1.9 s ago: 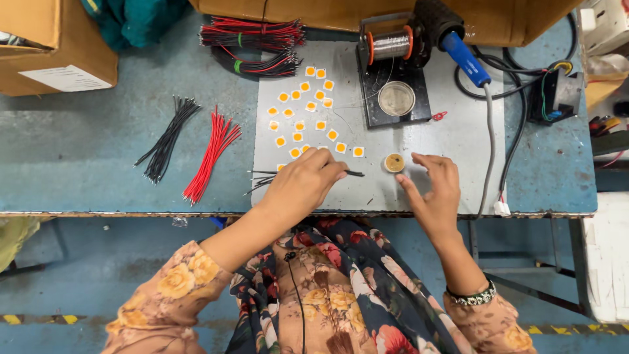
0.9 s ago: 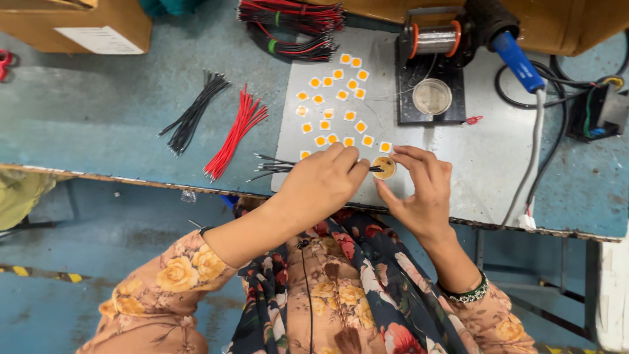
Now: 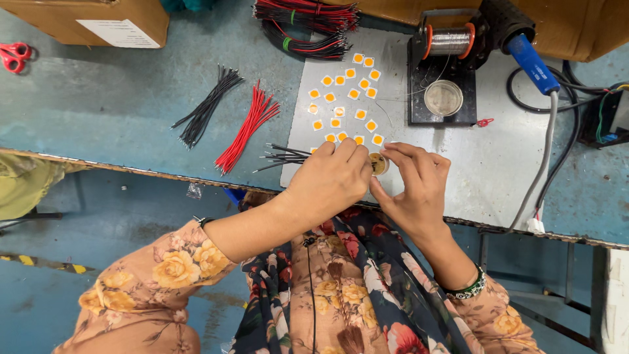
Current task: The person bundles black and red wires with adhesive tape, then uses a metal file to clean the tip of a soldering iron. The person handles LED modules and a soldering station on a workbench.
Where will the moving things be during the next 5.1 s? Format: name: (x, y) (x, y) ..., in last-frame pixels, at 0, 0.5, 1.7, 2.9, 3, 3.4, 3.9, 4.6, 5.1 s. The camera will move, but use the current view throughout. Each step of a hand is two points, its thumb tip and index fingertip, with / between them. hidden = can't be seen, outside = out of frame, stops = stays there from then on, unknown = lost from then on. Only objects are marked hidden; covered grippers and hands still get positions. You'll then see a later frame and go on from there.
small bunch of black wires: (318, 159) (326, 158) (295, 160) (204, 92) (207, 89) hidden hidden hidden hidden
small round tin of yellow flux: (378, 163) hidden (363, 163) (448, 154) stops
left hand: (355, 177)/(354, 168) (364, 179)/(361, 167) (323, 160)/(323, 155) (224, 91)/(205, 70) (218, 91)/(210, 74) (215, 80)/(203, 62) (288, 157)/(288, 144) (301, 157)/(302, 148) (301, 153)/(301, 151)
right hand: (373, 178)/(384, 153) (374, 180)/(380, 152) (360, 175)/(370, 151) (438, 163)/(459, 144) (443, 161)/(461, 145) (462, 160)/(460, 165) (451, 166)/(453, 164) (449, 166)/(464, 153) (451, 170)/(466, 158)

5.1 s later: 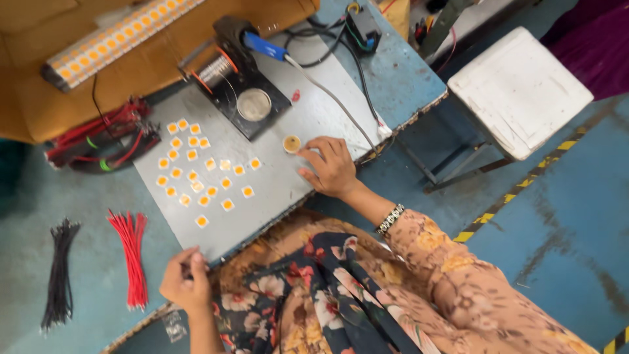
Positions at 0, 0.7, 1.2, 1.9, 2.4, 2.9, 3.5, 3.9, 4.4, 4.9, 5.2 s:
flat metal file with pale handle: hidden hidden hidden hidden hidden (128, 14) (97, 12) (135, 47) (415, 138) (432, 121) (444, 114)
blue-handled soldering iron: (255, 43) (255, 43) (255, 43) (255, 43) (255, 43) (255, 43) (255, 43) (255, 43) (255, 43) (253, 57) (288, 63)
left hand: (195, 252)/(196, 249) (201, 255)/(204, 254) (205, 255)/(207, 254) (212, 260)/(214, 274) (186, 255)/(188, 270) (110, 18)/(99, 12) (75, 32)/(59, 23) (132, 121)/(145, 119) (350, 214)/(345, 180) (248, 65)/(276, 56) (296, 64)/(309, 57)
right hand: (298, 170)/(301, 153) (372, 235)/(368, 231) (361, 226)/(360, 224) (302, 207)/(305, 202) (326, 222)/(327, 219) (309, 203)/(321, 201) (306, 201)/(319, 202) (286, 189)/(301, 190) (356, 187)/(340, 175) (413, 173)/(409, 164) (429, 166)/(426, 160)

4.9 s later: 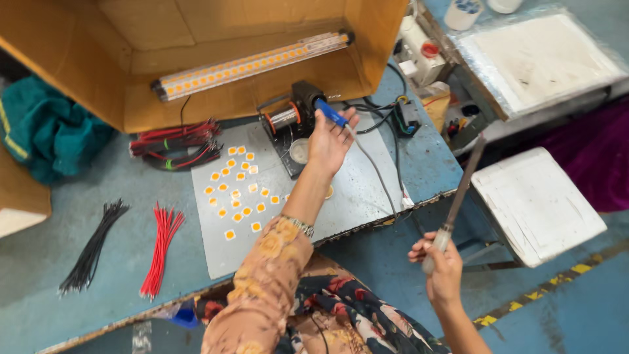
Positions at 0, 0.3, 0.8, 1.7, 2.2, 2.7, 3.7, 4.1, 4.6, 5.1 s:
flat metal file with pale handle: (455, 205) (467, 202) (475, 230) (419, 265) (412, 265) (394, 214) hidden hidden hidden (429, 260)
blue-handled soldering iron: (324, 108) (351, 121) (384, 234) (368, 250) (368, 254) (370, 255) hidden hidden (360, 258) (379, 255)
left hand: (317, 113)/(340, 114) (355, 123)/(367, 122) (385, 256)/(383, 250) (374, 266)/(367, 260) (380, 269)/(367, 261) (378, 271)/(371, 264) unknown
right hand: (428, 245)/(426, 236) (444, 243)/(442, 237) (472, 262)/(453, 258) (438, 304)/(440, 285) (434, 304)/(433, 288) (417, 246)/(414, 236) unknown

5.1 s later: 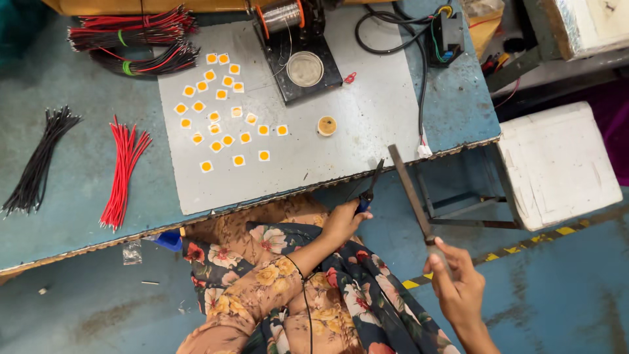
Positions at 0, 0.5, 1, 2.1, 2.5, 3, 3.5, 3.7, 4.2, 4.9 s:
flat metal file with pale handle: (420, 214) (419, 188) (403, 202) (411, 197) (398, 166) (401, 206) (411, 217) (404, 218) (427, 209) (419, 189)
blue-handled soldering iron: (366, 200) (370, 205) (372, 204) (372, 207) stops
left hand: (372, 214)/(365, 208) (376, 218)/(369, 214) (379, 223)/(369, 216) (378, 228)/(373, 222) (377, 228)/(372, 221) (377, 228)/(371, 221) (376, 226)/(374, 220) (377, 228)/(373, 219) (377, 231)/(373, 225) (377, 231)/(375, 225)
right hand: (432, 258)/(435, 241) (429, 229)/(434, 216) (409, 240)/(414, 227) (420, 238)/(427, 226) (408, 204)/(413, 191) (413, 251)/(415, 238) (434, 252)/(428, 240) (423, 249)/(417, 237) (443, 247)/(446, 235) (439, 225)/(439, 211)

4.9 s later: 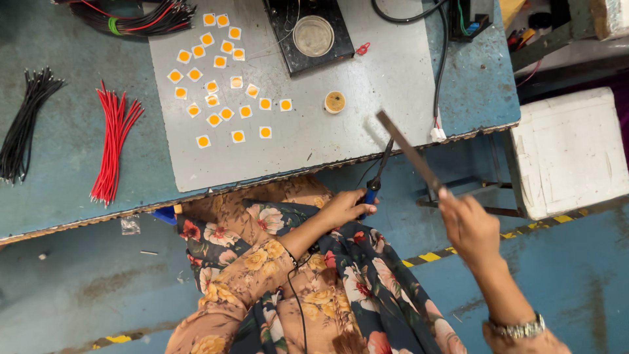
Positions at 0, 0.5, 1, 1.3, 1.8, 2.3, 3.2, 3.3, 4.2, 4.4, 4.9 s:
flat metal file with pale handle: (423, 167) (395, 132) (401, 149) (418, 124) (412, 107) (401, 156) (437, 131) (443, 135) (416, 163) (407, 141) (417, 163)
right hand: (441, 205)/(443, 191) (420, 169)/(422, 156) (419, 184)/(422, 173) (434, 168)/(438, 158) (429, 154)/(433, 147) (416, 188)/(421, 178) (450, 174)/(455, 164) (456, 183)/(461, 173) (434, 205)/(436, 192) (423, 183)/(426, 169) (433, 201)/(435, 187)

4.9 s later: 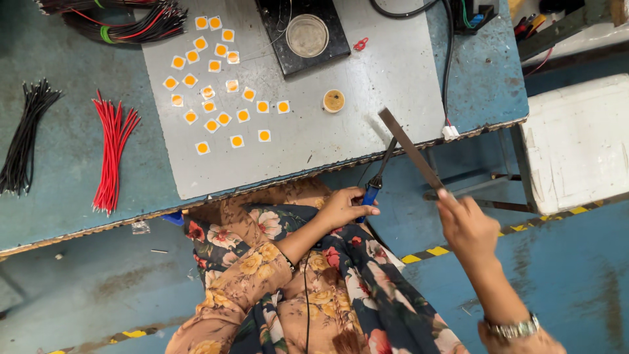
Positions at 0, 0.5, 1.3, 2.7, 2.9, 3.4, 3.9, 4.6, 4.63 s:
flat metal file with pale handle: (421, 163) (414, 154) (422, 192) (426, 157) (414, 172) (417, 129) (427, 155) (410, 148) (406, 144)
right hand: (438, 202)/(440, 189) (438, 198)/(439, 184) (437, 229)/(430, 216) (437, 202)/(446, 191) (432, 211)/(437, 201) (448, 170)/(448, 154) (455, 187)/(452, 169) (437, 177)/(433, 163) (436, 174)/(433, 159)

